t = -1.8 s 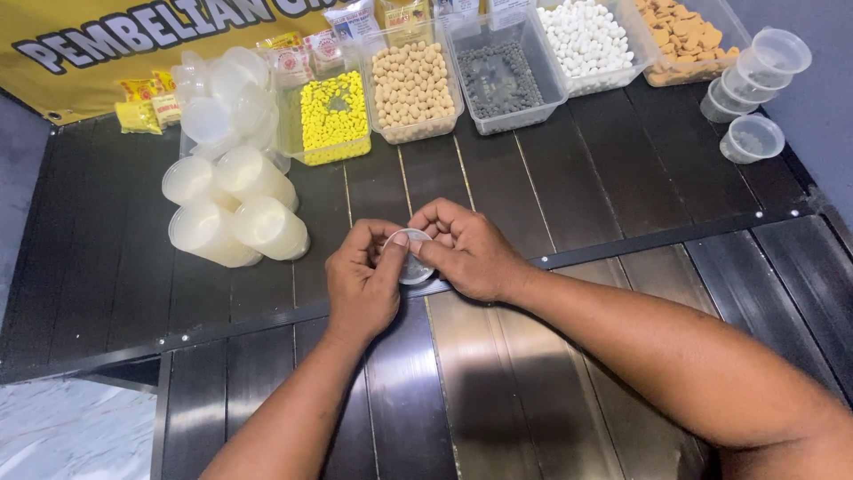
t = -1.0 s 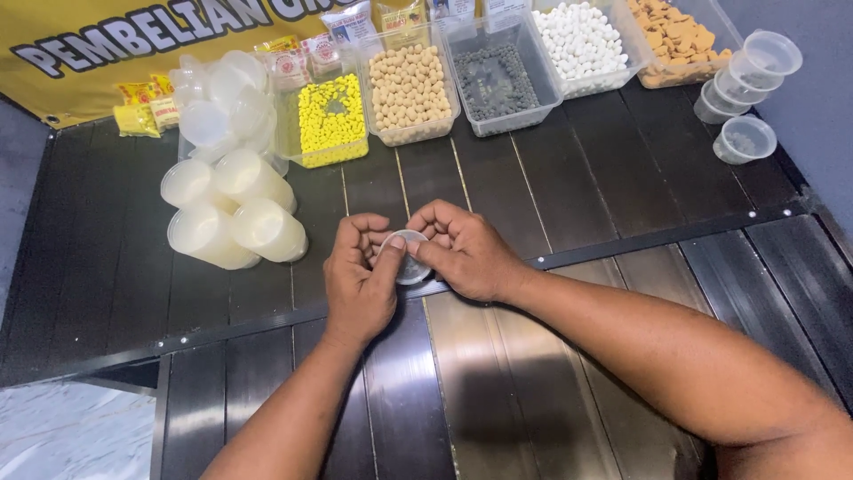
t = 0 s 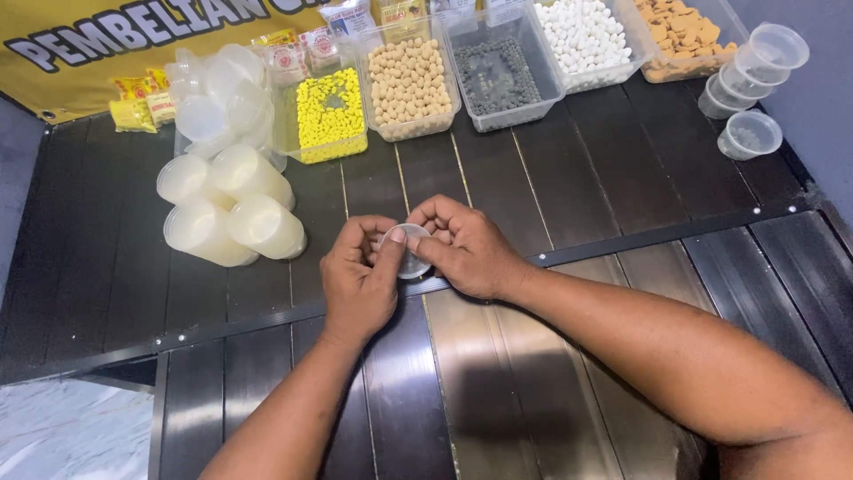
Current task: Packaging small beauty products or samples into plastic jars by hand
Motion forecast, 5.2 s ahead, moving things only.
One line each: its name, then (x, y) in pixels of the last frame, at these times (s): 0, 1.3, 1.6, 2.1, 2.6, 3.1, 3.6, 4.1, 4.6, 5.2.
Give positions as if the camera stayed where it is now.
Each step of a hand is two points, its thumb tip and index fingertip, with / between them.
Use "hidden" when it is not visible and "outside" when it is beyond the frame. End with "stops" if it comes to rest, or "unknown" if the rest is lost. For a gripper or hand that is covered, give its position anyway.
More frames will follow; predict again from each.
small clear plastic jar with lid: (409, 252) (409, 255) (408, 244) (406, 245) (451, 253) (734, 146) (758, 125) (766, 123) stops
left hand: (393, 228)/(393, 228) (394, 228)/(399, 230) (385, 227)/(382, 231) (387, 232)/(387, 230) (434, 250)/(427, 246) (700, 161)/(707, 142) (728, 175)/(732, 112) (704, 207)/(708, 138) (414, 290)/(399, 242) (373, 290)/(371, 285)
right hand: (417, 239)/(412, 229) (415, 243)/(410, 230) (419, 236)/(414, 224) (417, 236)/(414, 224) (481, 302)/(466, 228) (734, 175)/(777, 133) (744, 146)/(797, 116) (750, 147)/(813, 105) (594, 238)/(604, 208) (287, 254)/(276, 239)

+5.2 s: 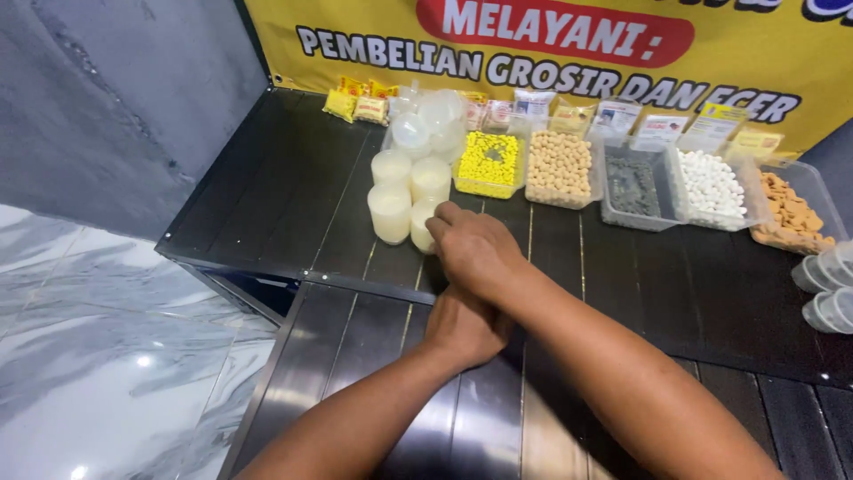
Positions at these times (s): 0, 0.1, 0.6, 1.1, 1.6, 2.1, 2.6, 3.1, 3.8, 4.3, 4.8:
small clear plastic jar: (426, 219) (426, 216) (456, 209) (570, 265) (575, 251) (572, 254) stops
left hand: (503, 299)/(496, 296) (503, 305)/(493, 309) (503, 305)/(497, 299) (565, 288)/(560, 230) (584, 278)/(571, 233) (585, 280)/(569, 233) (581, 281)/(568, 233) (580, 275)/(565, 226) (586, 275)/(566, 234) (576, 277)/(571, 231) (570, 274)/(574, 230)
right hand: (437, 247)/(436, 232) (440, 239)/(444, 240) (452, 227)/(459, 228) (571, 278)/(567, 284) (632, 193)/(633, 187) (600, 206)/(609, 191) (607, 206)/(601, 198) (626, 192)/(626, 189) (570, 245)/(562, 235) (619, 190)/(622, 176) (606, 212)/(598, 194)

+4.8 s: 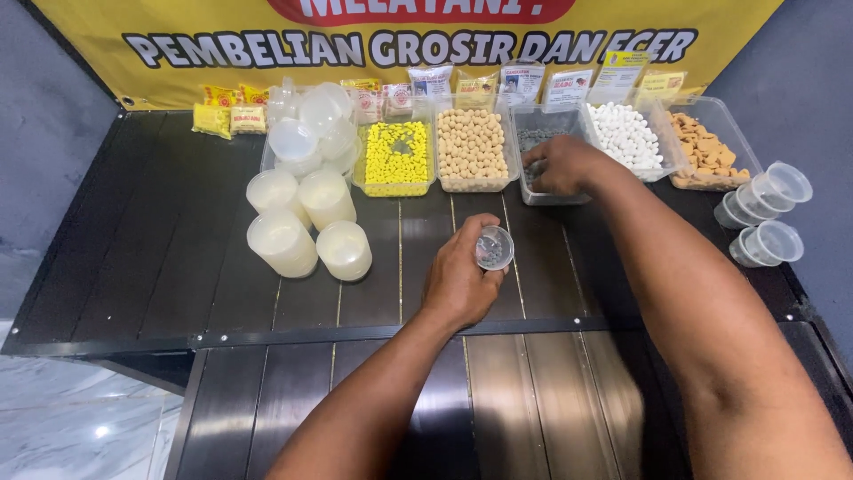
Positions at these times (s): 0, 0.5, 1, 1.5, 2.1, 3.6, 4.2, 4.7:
small clear plastic jar: (493, 248) (492, 247) (495, 251) (495, 246) (497, 249) (502, 276) (525, 289) (531, 283)
round clear plastic lid: hidden hidden hidden hidden hidden (515, 203) (521, 276) (528, 270)
left hand: (503, 271)/(497, 223) (506, 272)/(495, 222) (506, 272)/(506, 224) (516, 270)/(493, 225) (516, 274)/(493, 235) (469, 224)/(474, 227) (523, 259)/(527, 247) (528, 261)/(533, 256)
right hand: (532, 189)/(522, 169) (547, 165)/(546, 156) (551, 170)/(549, 161) (512, 215)/(507, 206) (477, 214)/(478, 197) (509, 219)/(517, 221) (536, 280)/(539, 254) (531, 270)/(529, 253)

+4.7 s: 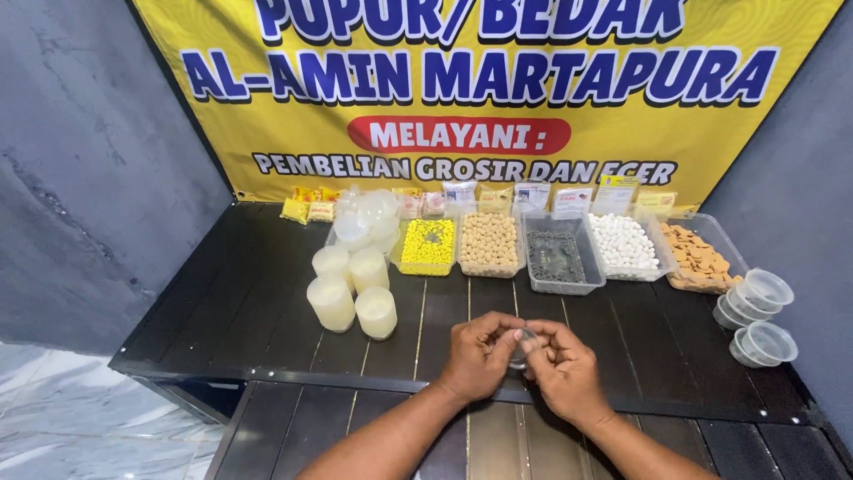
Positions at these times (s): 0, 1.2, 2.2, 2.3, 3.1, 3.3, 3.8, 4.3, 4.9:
left hand: (518, 331)/(522, 327) (513, 322)/(519, 317) (514, 325)/(517, 322) (516, 326)/(517, 319) (511, 324)/(517, 318) (510, 327)/(510, 317) (511, 329)/(513, 323) (513, 326)/(519, 320) (514, 327)/(514, 309)

